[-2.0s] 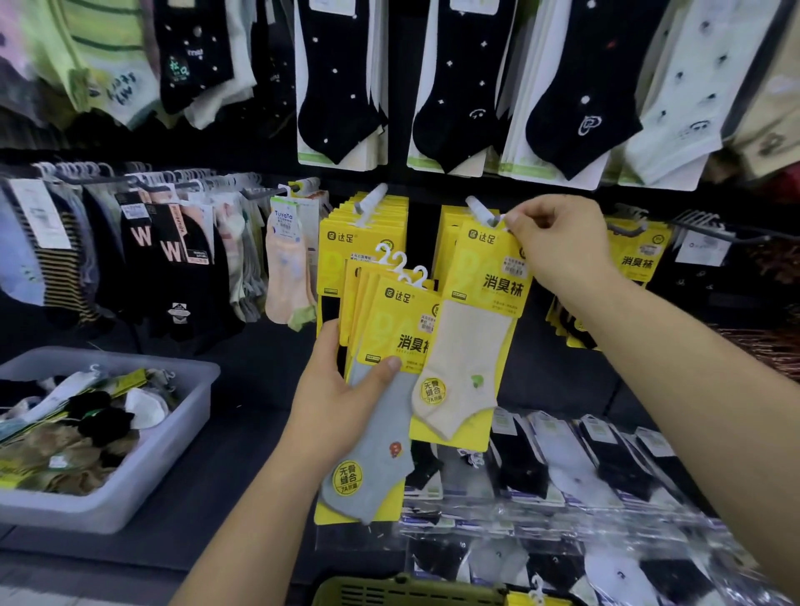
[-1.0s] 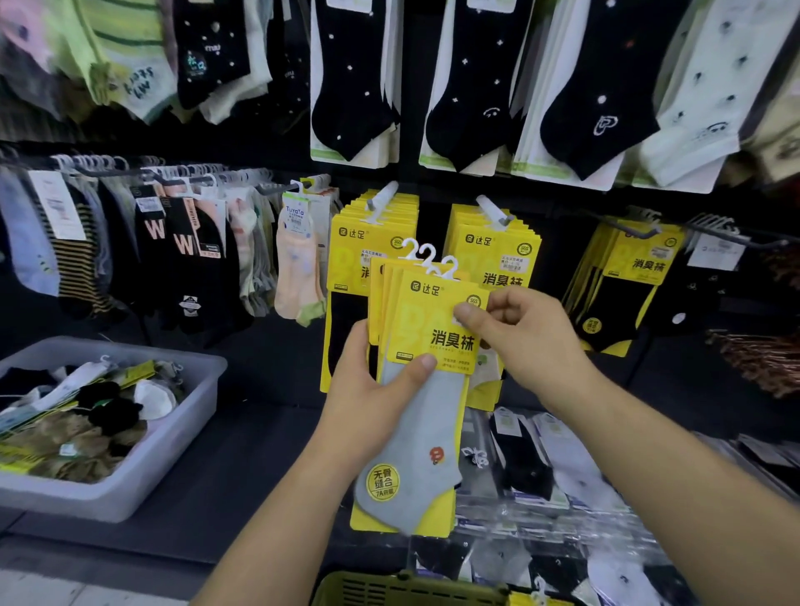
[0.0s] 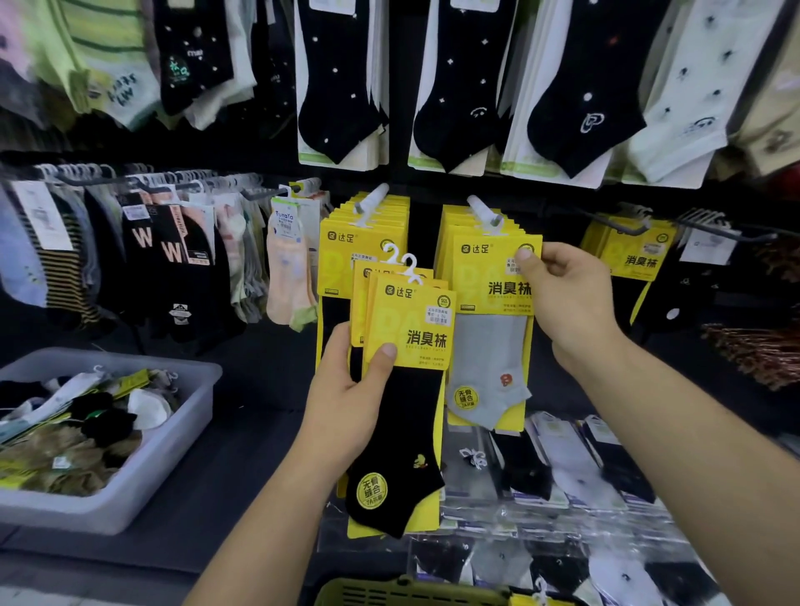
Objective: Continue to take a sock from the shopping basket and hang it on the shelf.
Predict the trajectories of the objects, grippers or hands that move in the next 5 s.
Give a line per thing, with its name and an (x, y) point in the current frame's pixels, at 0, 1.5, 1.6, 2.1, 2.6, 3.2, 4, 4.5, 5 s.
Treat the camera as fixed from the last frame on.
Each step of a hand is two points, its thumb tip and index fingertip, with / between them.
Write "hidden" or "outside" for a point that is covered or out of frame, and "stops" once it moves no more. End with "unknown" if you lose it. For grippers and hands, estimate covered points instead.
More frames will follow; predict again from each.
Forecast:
grey socks on yellow card: (491, 332) (490, 263) (490, 263) hidden hidden hidden hidden hidden hidden
black socks with yellow emblem on yellow card: (402, 410) (447, 418) (447, 417) (475, 334) (474, 338) (486, 331) hidden hidden hidden
plain black socks on yellow card: hidden hidden hidden (395, 385) (388, 388) (413, 395) (489, 341) (499, 325) hidden
plain black socks on yellow card: hidden hidden hidden hidden hidden (367, 311) (391, 372) (420, 386) (472, 345)
left hand: (389, 340)/(387, 321) (416, 357)/(412, 329) (415, 358)/(410, 328) (388, 347)/(386, 318) (375, 346)/(373, 317) (398, 352)/(393, 326) (388, 340)/(394, 321) (415, 358)/(429, 339) (464, 329)/(465, 324)
right hand: (521, 247)/(511, 253) (471, 288)/(474, 296) (477, 291)/(476, 297) (508, 205)/(503, 214) (507, 213)/(492, 220) (446, 278)/(459, 279) (539, 250)/(524, 259) (523, 263)/(531, 274) (520, 225)/(514, 238)

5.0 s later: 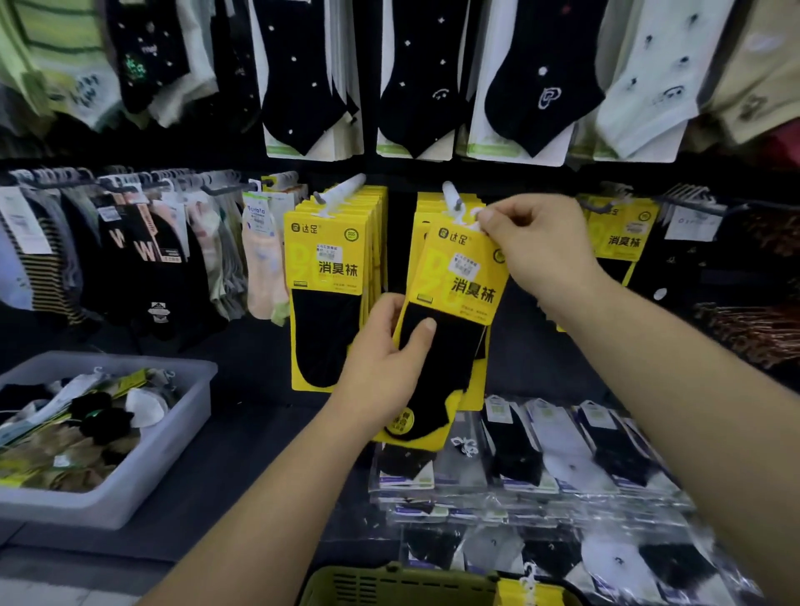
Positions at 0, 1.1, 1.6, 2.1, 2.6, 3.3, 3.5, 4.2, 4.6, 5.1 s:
plain black socks on yellow card: (446, 332) (450, 318) (445, 305) (446, 286) (446, 296) (444, 318) (444, 318) hidden hidden hidden
left hand: (428, 316)/(429, 310) (444, 279)/(426, 263) (442, 243)/(444, 236) (442, 228)/(442, 223) (447, 256)/(419, 252) outside outside outside outside outside
right hand: (479, 207)/(473, 221) (467, 287)/(493, 259) (463, 259)/(468, 237) (457, 243)/(464, 224) (457, 273)/(455, 259) outside outside outside outside outside

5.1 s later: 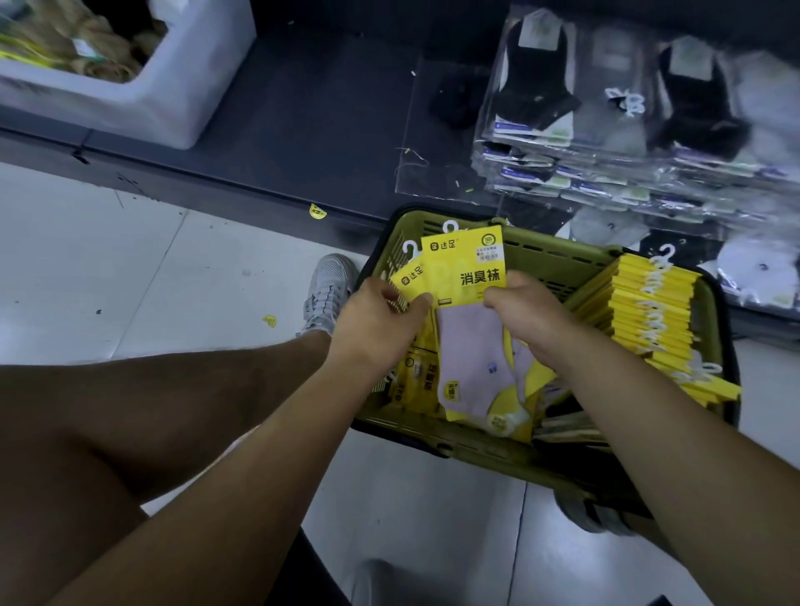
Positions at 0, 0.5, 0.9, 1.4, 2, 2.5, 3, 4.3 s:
bunch of lilac socks on yellow cards: (472, 325) (374, 287) (377, 285) (376, 287) (376, 293) (331, 292) (331, 288) hidden
bunch of cream socks on yellow cards: hidden (469, 331) (467, 335) (470, 341) (492, 293) (377, 276) (380, 275) hidden
white socks on yellow card: (431, 394) (431, 394) (431, 394) (431, 394) (431, 394) (431, 394) (457, 395) (396, 299)
left hand: (426, 291)/(397, 296) (370, 266)/(352, 246) (372, 261)/(357, 239) (371, 261)/(355, 240) (357, 275)/(358, 259) (370, 265)/(348, 251) (374, 265)/(352, 251) (391, 276)/(365, 264)
right hand: (483, 296)/(483, 301) (471, 296)/(466, 295) (465, 328)/(479, 300) (467, 328)/(474, 315) (504, 275)/(489, 264) (467, 313)/(462, 317) (458, 379)/(458, 356) (434, 270)/(434, 276)

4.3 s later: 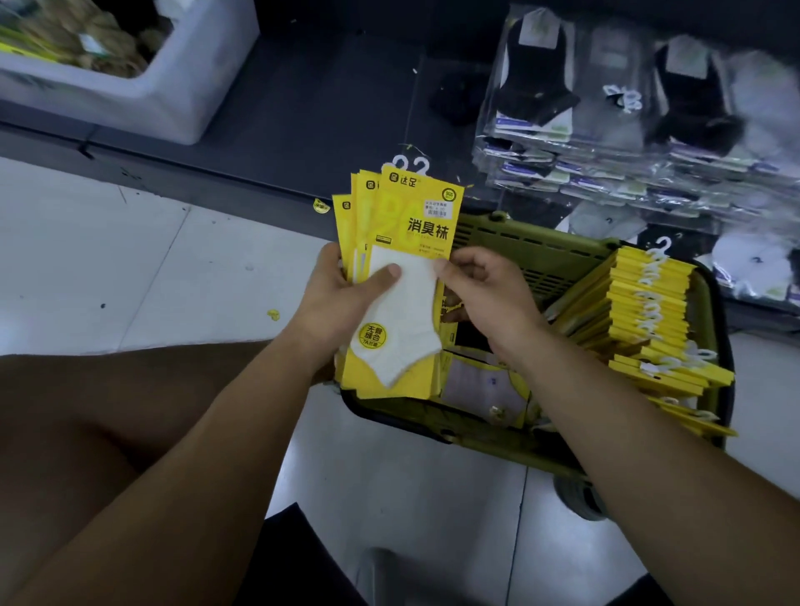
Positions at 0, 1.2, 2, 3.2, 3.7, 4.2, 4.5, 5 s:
white socks on yellow card: (402, 287) (385, 272) (384, 289) hidden hidden hidden hidden hidden
lilac socks on yellow card: (478, 389) (456, 386) (488, 255) (379, 269) (380, 269) (379, 268) (377, 273) (386, 286)
black socks with yellow emblem on yellow card: (468, 331) (468, 331) hidden (466, 334) (467, 336) (470, 340) (477, 338) (530, 261)
lilac socks on yellow card: hidden hidden (473, 391) (473, 391) (473, 391) (473, 391) (472, 364) (470, 285)
left hand: (396, 266)/(370, 255) (373, 264)/(355, 253) (380, 269)/(363, 251) (372, 252)/(356, 248) (371, 251)/(355, 246) (371, 250)/(356, 247) (369, 255)/(353, 250) (380, 260)/(350, 255)
right hand: (438, 260)/(438, 266) (458, 366)/(458, 349) (502, 232)/(514, 244) (462, 330)/(475, 303) (461, 332)/(470, 311) (461, 327)/(476, 309) (470, 322)/(482, 309) (517, 234)/(506, 220)

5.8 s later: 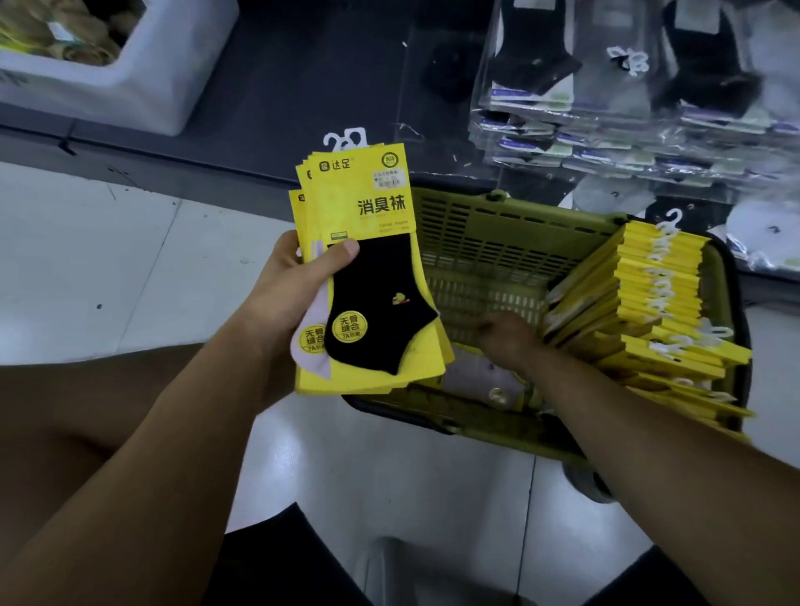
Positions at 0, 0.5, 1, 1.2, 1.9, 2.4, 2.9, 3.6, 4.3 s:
black socks with yellow emblem on yellow card: (372, 266) (371, 264) (382, 265) (406, 274) hidden hidden hidden hidden hidden
lilac socks on yellow card: (312, 322) (299, 323) (319, 316) (339, 323) outside hidden outside outside hidden
lilac socks on yellow card: (481, 379) (467, 371) (477, 327) (503, 303) hidden hidden hidden hidden hidden
left hand: (356, 242)/(341, 238) (353, 244)/(341, 238) (363, 243)/(349, 233) (388, 245)/(362, 226) outside unknown
right hand: (475, 331)/(471, 332) (465, 364)/(471, 339) (477, 311)/(481, 302) (509, 297)/(508, 287) unknown

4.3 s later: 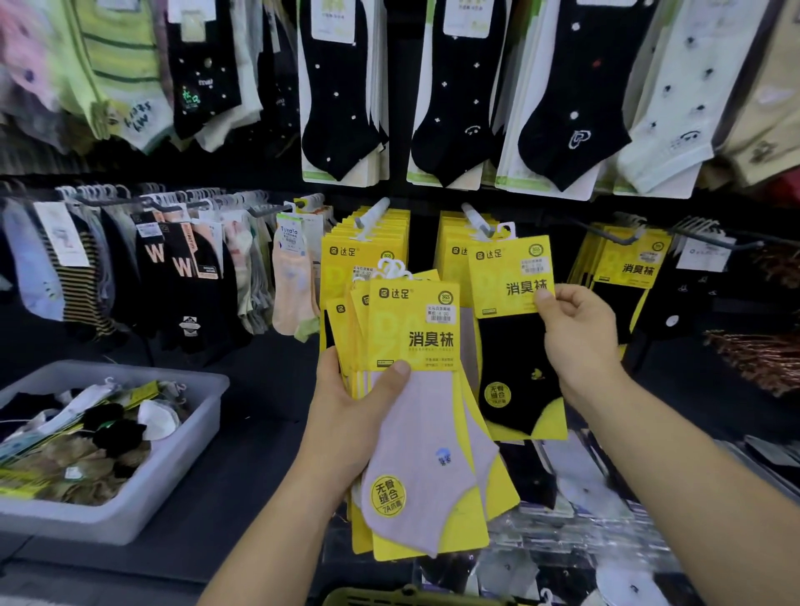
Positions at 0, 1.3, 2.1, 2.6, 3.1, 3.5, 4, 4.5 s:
lilac socks on yellow card: hidden hidden (371, 437) (339, 437) (361, 435) (373, 439) (390, 410) (401, 416)
black socks with yellow emblem on yellow card: (516, 337) (476, 263) (476, 263) hidden hidden hidden hidden hidden
lilac socks on yellow card: (422, 419) (450, 423) (475, 392) (481, 327) (476, 319) (483, 299) (483, 299) hidden
lilac socks on yellow card: (485, 450) (393, 360) (409, 412) (403, 419) (418, 412) (435, 419) (511, 351) (482, 333)
left hand: (405, 364)/(374, 347) (422, 377)/(383, 351) (409, 374)/(372, 347) (384, 373)/(353, 342) (399, 363)/(362, 347) (411, 376)/(375, 347) (381, 363)/(355, 346) (400, 361)/(364, 349)
right hand: (540, 289)/(534, 291) (458, 353)/(459, 346) (501, 253)/(497, 261) (493, 218)/(486, 225) (486, 267)/(496, 293) (443, 349)/(461, 365) (542, 306)/(539, 309) (508, 309)/(517, 326)

